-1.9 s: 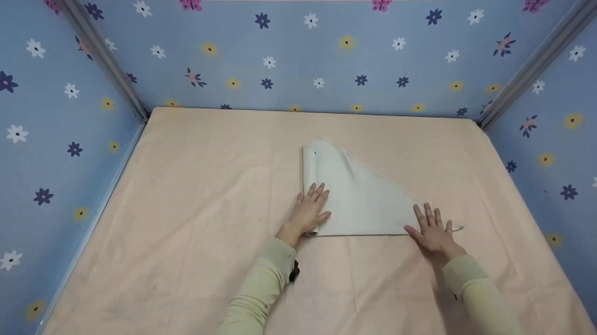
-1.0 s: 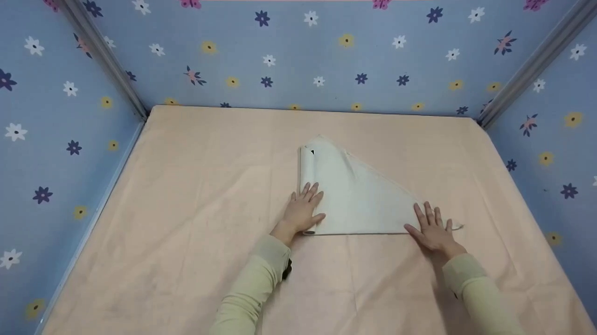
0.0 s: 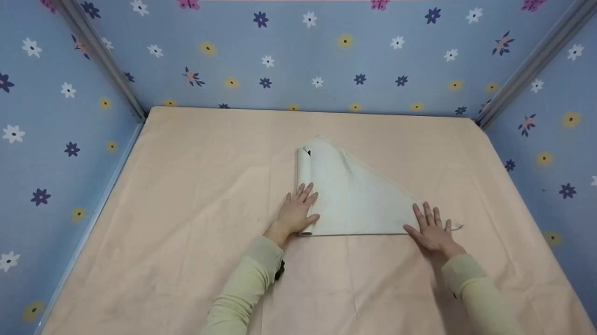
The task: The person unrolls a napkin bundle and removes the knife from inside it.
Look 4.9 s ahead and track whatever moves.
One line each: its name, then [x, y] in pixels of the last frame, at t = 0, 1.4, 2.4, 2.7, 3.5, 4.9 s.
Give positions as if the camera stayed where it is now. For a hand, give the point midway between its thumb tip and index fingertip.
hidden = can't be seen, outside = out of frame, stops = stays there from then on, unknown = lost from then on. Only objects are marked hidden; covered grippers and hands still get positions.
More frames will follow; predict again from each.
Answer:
dark table knife: hidden [305, 153] [300, 155] [299, 156] hidden [294, 158]

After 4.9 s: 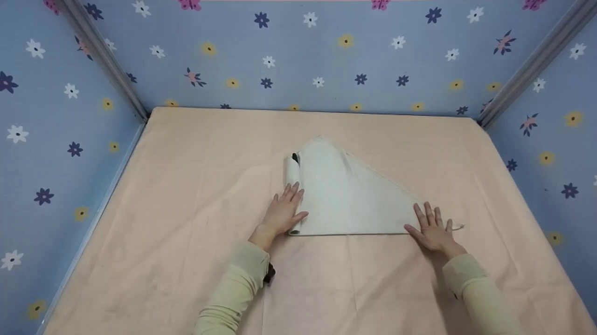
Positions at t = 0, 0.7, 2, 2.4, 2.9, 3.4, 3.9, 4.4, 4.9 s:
dark table knife: [295, 158] [295, 158] [293, 160] [291, 160] [290, 160] hidden hidden hidden [283, 163]
left hand: [299, 197] [301, 200] [292, 200] [289, 199] [286, 199] unknown

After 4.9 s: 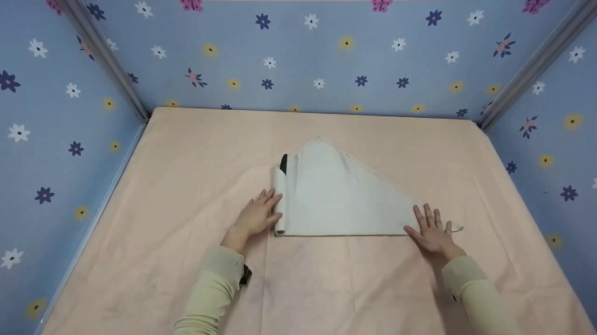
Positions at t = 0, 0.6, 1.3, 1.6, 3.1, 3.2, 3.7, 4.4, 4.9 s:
left hand: [275, 200] [277, 198] [286, 195] [288, 196] [283, 200] [283, 200] unknown

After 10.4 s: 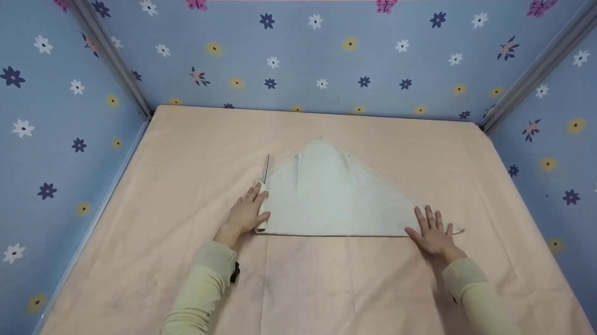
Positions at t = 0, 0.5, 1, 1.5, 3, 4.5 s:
dark table knife: [266, 170] [264, 170] [262, 172] [260, 173] [259, 174] [254, 174]

